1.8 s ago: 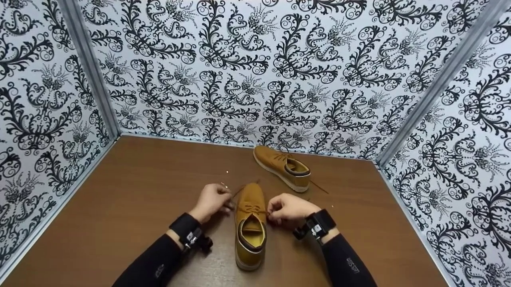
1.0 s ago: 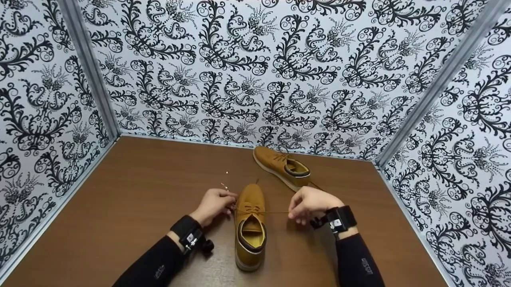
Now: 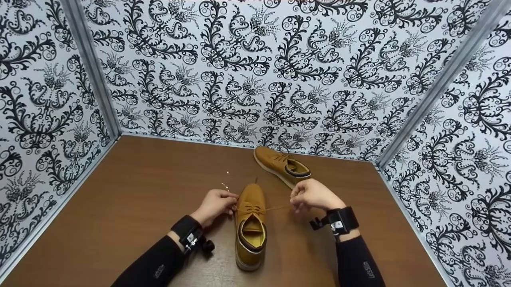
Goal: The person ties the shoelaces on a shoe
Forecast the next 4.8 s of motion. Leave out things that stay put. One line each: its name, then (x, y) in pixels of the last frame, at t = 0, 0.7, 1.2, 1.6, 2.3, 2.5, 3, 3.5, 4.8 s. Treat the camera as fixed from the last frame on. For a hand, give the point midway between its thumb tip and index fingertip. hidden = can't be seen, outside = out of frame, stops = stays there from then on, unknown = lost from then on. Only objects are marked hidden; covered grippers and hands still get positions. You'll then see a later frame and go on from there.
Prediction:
brown shoelace: (255, 210) (251, 207) stops
left hand: (239, 201) (238, 202) (238, 200) (237, 195) (236, 191) (236, 193) (229, 186) (233, 192) (229, 216)
right hand: (292, 203) (253, 179) (258, 199) (249, 213) (245, 216) (248, 213) (251, 211) (251, 210) (254, 206)

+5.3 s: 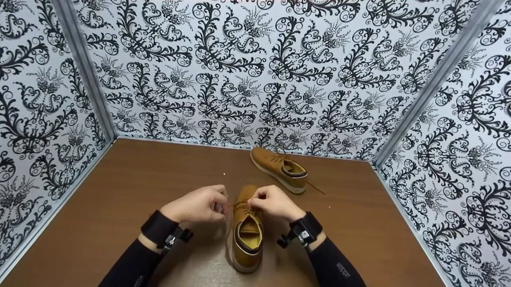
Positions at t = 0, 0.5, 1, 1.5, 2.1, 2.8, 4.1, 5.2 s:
left hand: (226, 219) (227, 221) (226, 229) (236, 236) (252, 209) (254, 223) (245, 222) (242, 218)

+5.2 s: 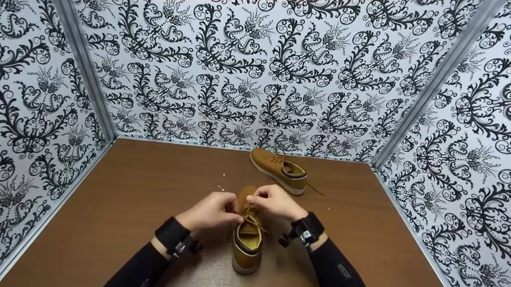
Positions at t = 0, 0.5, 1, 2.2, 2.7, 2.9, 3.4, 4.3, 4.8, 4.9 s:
left hand: (241, 219) (247, 199) (250, 204) (243, 221) stops
right hand: (251, 205) (256, 213) (256, 221) (258, 223) (262, 221) (264, 220) (274, 217) (274, 210) stops

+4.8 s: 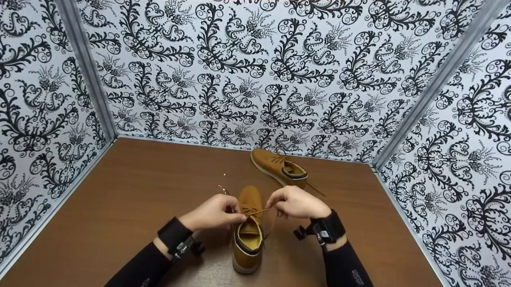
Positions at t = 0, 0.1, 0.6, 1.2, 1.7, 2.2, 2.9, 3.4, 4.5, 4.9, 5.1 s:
right hand: (273, 209) (272, 209) (266, 211) (259, 202) (260, 199) (260, 198) (254, 210) stops

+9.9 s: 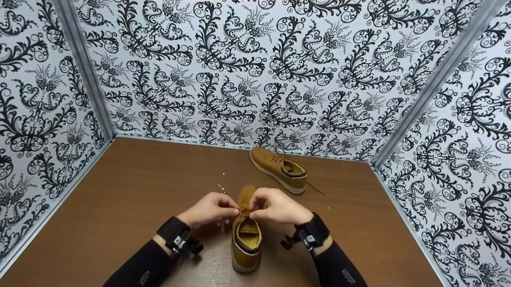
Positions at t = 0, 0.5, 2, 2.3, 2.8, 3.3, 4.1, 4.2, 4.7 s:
right hand: (252, 215) (245, 221) (260, 214) (262, 215) (265, 217) (262, 218) (267, 223) stops

